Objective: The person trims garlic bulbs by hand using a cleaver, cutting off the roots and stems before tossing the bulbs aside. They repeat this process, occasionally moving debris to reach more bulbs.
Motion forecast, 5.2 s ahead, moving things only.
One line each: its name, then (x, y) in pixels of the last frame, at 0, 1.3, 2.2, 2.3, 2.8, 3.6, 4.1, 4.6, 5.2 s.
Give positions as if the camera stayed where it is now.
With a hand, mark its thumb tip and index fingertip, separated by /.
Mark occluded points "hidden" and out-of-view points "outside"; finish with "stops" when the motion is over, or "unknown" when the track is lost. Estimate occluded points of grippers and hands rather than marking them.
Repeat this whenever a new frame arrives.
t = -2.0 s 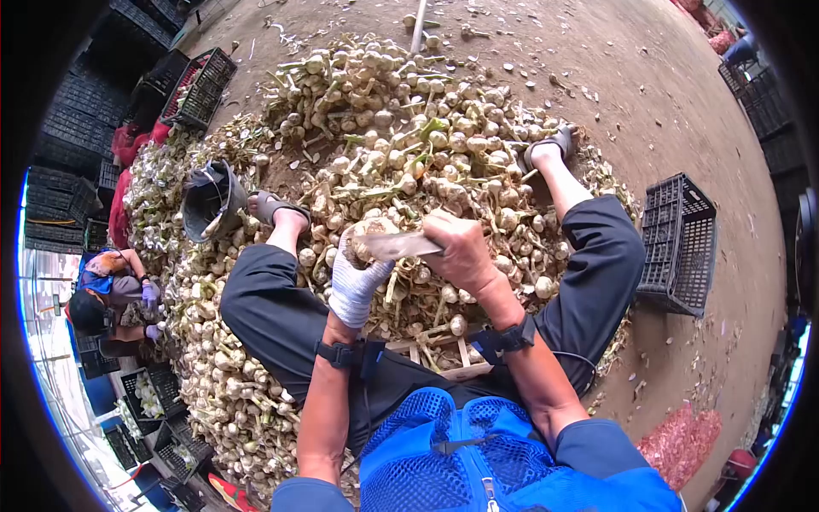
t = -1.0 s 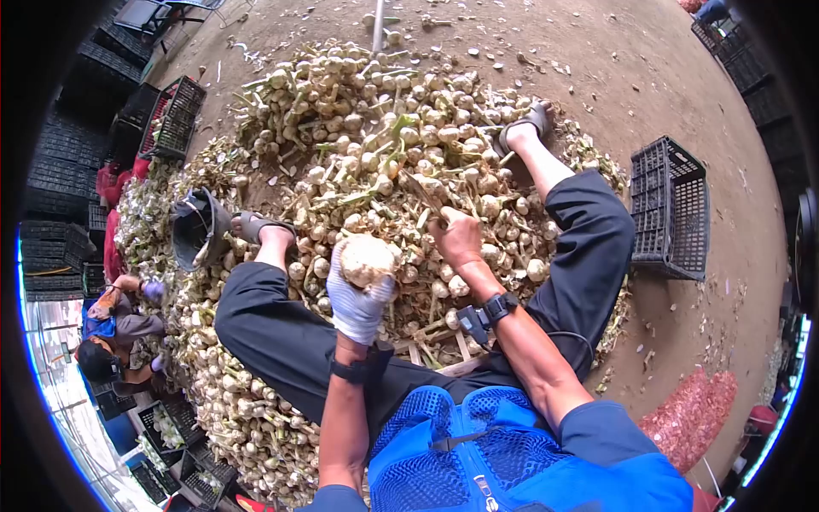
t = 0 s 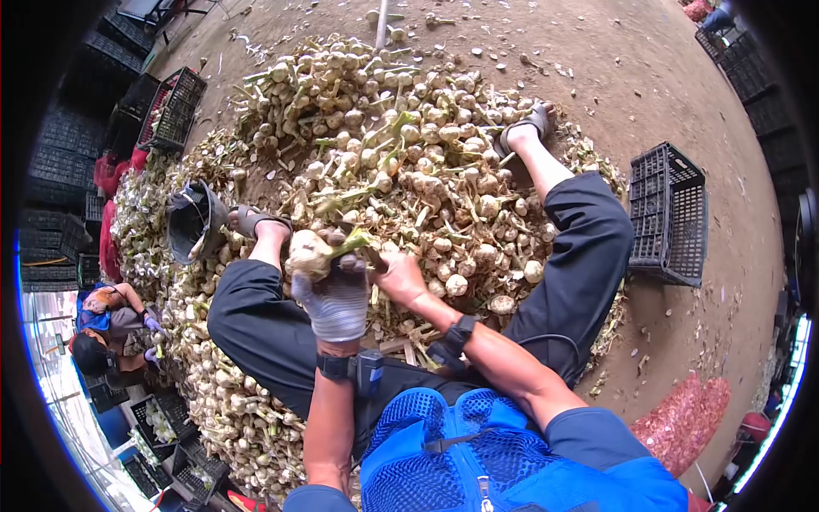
metal cleaver: (369, 253) (364, 225) (353, 269) (352, 267) (388, 231) (408, 199) (366, 244) (428, 205) (439, 198)
garlic bulb: hidden (359, 239) (340, 246) (338, 248) (362, 280) (316, 255) (329, 265) (160, 341) hidden
left hand: (294, 275)/(316, 233) (318, 263)/(310, 248) (364, 272)/(346, 245) (364, 274)/(352, 251) (382, 297)/(382, 287) (330, 263)/(311, 227) (343, 267)/(337, 257) (154, 370)/(156, 309) (371, 252)/(375, 241)
right hand: (373, 266)/(376, 267) (361, 250)/(377, 246) (375, 260)/(387, 247) (372, 260)/(384, 249) (394, 235)/(402, 234) (380, 235)/(391, 235) (366, 250)/(375, 241) (418, 228)/(421, 236) (421, 220)/(423, 223)

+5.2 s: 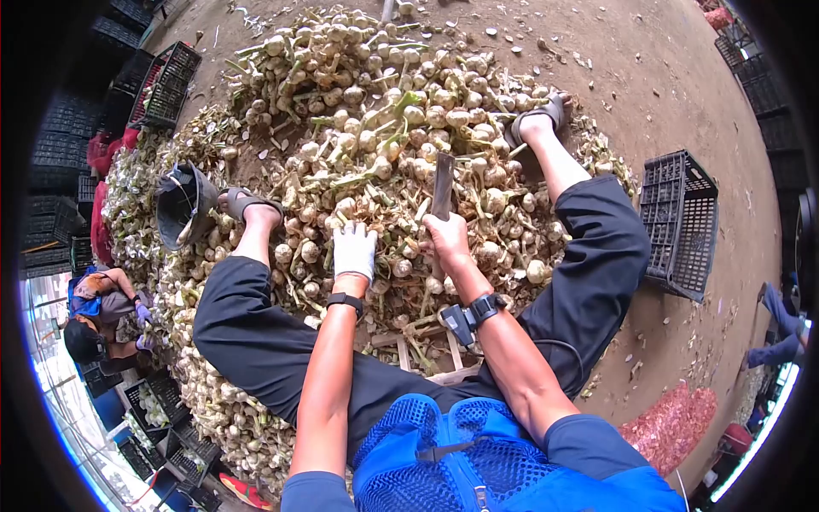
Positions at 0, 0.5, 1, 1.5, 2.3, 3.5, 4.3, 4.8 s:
metal cleaver: (443, 192) (438, 185) (348, 271) (356, 274) (394, 216) (443, 194) (450, 180) (367, 248)
garlic bulb: hidden (347, 218) (334, 241) (345, 247) (350, 259) (289, 48) hidden hidden
garlic bulb: hidden hidden hidden hidden hidden hidden (381, 162) (354, 220)
left hand: (366, 245)/(371, 233) (364, 218)/(347, 204) (355, 266)/(345, 236) (357, 260)/(362, 245) (369, 275)/(356, 236) (210, 228)/(202, 202) (390, 167)/(379, 154) (375, 254)/(365, 226)
right hand: (422, 215)/(424, 219) (423, 212)/(423, 218) (369, 265)/(382, 253) (367, 262)/(383, 250) (385, 243)/(383, 249) (420, 214)/(420, 219) (431, 198)/(429, 208) (390, 244)/(402, 239)

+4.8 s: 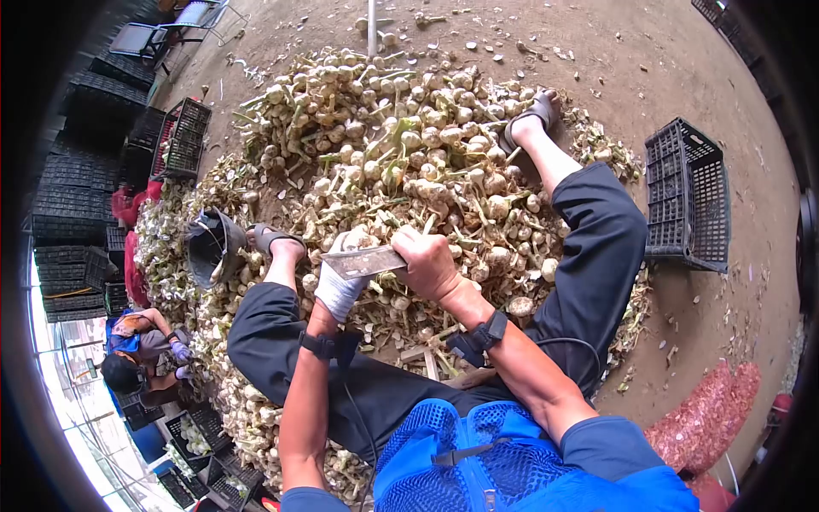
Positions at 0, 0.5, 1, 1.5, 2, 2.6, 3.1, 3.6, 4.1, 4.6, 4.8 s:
metal cleaver: (370, 262) (384, 268) (394, 224) (428, 199) (403, 214) (445, 198) (418, 183) (371, 203) (352, 275) (367, 269) (383, 261)
garlic bulb: (358, 241) (366, 255) (332, 245) (342, 273) (333, 270) (166, 341) hidden hidden hidden hidden hidden
left hand: (381, 268)/(369, 244) (385, 278)/(382, 263) (340, 257)/(342, 228) (365, 278)/(353, 261) (357, 261)/(357, 255) (165, 359)/(166, 312) (262, 274)/(272, 247) (378, 264)/(358, 233) (368, 271)/(352, 253) (378, 266)/(366, 251) (383, 267)/(369, 258)
right hand: (390, 257)/(399, 251) (394, 252)/(403, 251) (381, 250)/(382, 262) (398, 226)/(403, 229) (399, 230)/(405, 232) (444, 210)/(451, 215) (427, 197)/(441, 191) (354, 238)/(359, 243) (371, 268)/(384, 259) (381, 257)/(392, 251) (395, 247)/(404, 246)

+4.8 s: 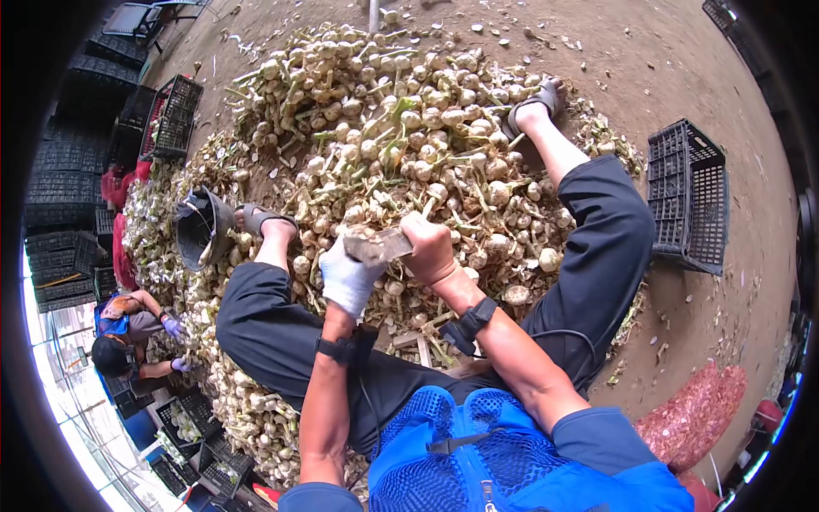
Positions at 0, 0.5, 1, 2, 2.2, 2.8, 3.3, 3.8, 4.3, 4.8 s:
metal cleaver: (381, 247) (396, 213) (392, 200) (400, 165) (405, 166) (351, 195) (347, 272) (440, 189) (392, 201) (384, 220)
garlic bulb: (361, 237) (342, 250) (331, 264) hidden hidden hidden hidden hidden hidden hidden
garlic bulb: hidden hidden hidden hidden hidden (331, 246) (333, 247) (351, 275) (313, 252) (331, 268)
left hand: (381, 253)/(367, 244) (363, 254)/(357, 224) (352, 253)/(352, 245) (187, 315)/(194, 282) (197, 309)/(205, 280) (357, 260)/(321, 225) (367, 272)/(344, 238) (371, 280)/(352, 250) (337, 265)/(300, 224) (347, 255)/(347, 249)
right hand: (395, 232)/(405, 231) (381, 240)/(377, 249) (375, 235)/(388, 240) (410, 171)/(416, 157) (416, 179)/(427, 166) (332, 244)/(340, 244) (361, 265)/(373, 254) (437, 206)/(444, 215) (369, 247)/(374, 241) (374, 248)/(389, 242)

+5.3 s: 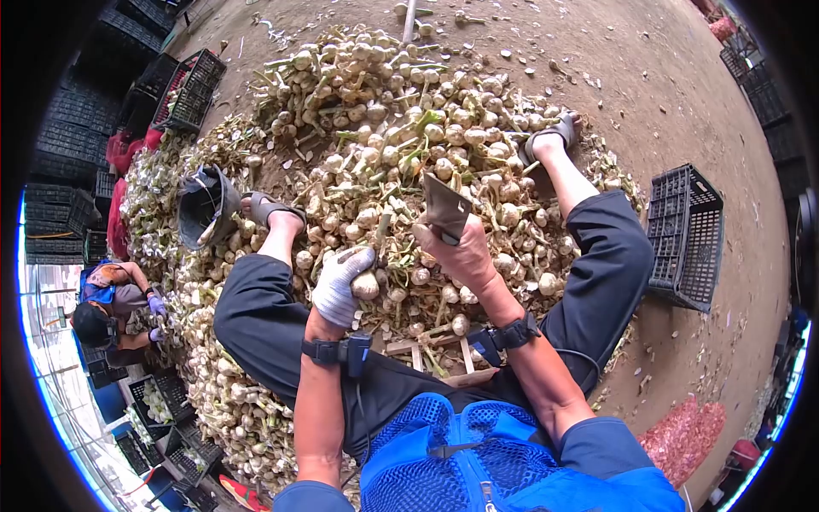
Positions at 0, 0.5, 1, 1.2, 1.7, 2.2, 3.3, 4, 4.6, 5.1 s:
metal cleaver: (445, 210) (436, 229) (501, 176) (509, 178) (500, 185) (456, 194) (408, 263) (455, 206) (416, 251) (609, 169)
garlic bulb: (365, 284) (343, 283) hidden hidden hidden hidden hidden hidden hidden hidden
garlic bulb: hidden hidden (470, 293) (469, 282) (466, 254) (413, 235) (392, 243) (375, 245) (381, 283) hidden
left hand: (369, 252)/(376, 256) (335, 254)/(345, 247) (463, 293)/(459, 259) (479, 296)/(483, 283) (473, 264)/(464, 237) (434, 252)/(412, 214) (416, 262)/(408, 245) (404, 258)/(381, 218) (385, 257)/(394, 255) (369, 232)/(367, 200)
right hand: (420, 234)/(432, 237) (444, 249)/(446, 249) (483, 199)/(480, 205) (489, 200)/(487, 206) (484, 208)/(487, 217) (435, 232)/(431, 242) (422, 246)/(436, 245) (429, 238)/(430, 248) (412, 258)/(420, 257) (572, 169)/(571, 172)

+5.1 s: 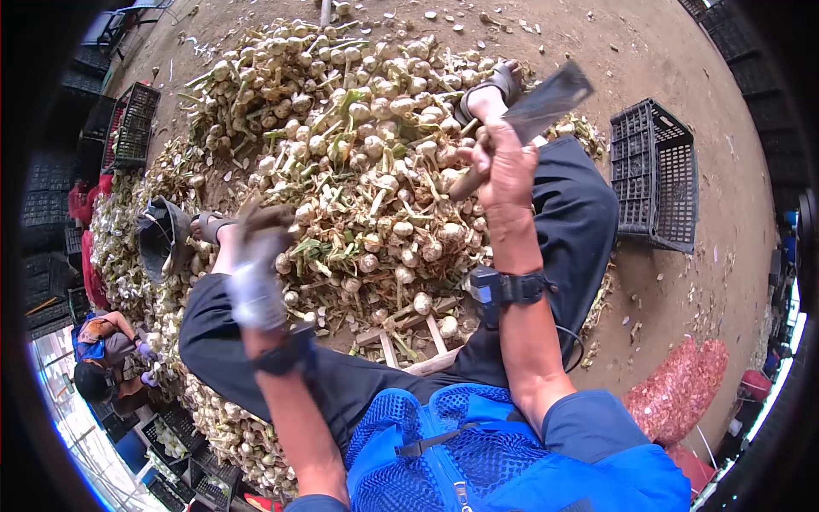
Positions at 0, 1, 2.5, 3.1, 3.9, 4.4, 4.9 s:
metal cleaver: (537, 113) (516, 121) (361, 187) (368, 172) (375, 184) (429, 153) (424, 157)
garlic bulb: hidden (398, 210) (316, 249) (249, 245) (127, 314) hidden hidden
left hand: (270, 244)/(266, 209) (389, 201)/(401, 201) (345, 268)/(308, 223) (268, 253)/(255, 226) (134, 326)/(131, 276) (378, 263)/(370, 254) (370, 270)/(356, 252)
right hand: (491, 121)/(491, 126) (473, 137)/(472, 145) (362, 209)/(369, 216) (339, 217)/(344, 223) (374, 220)/(375, 222) (403, 177)/(404, 182) (399, 178)/(402, 184)

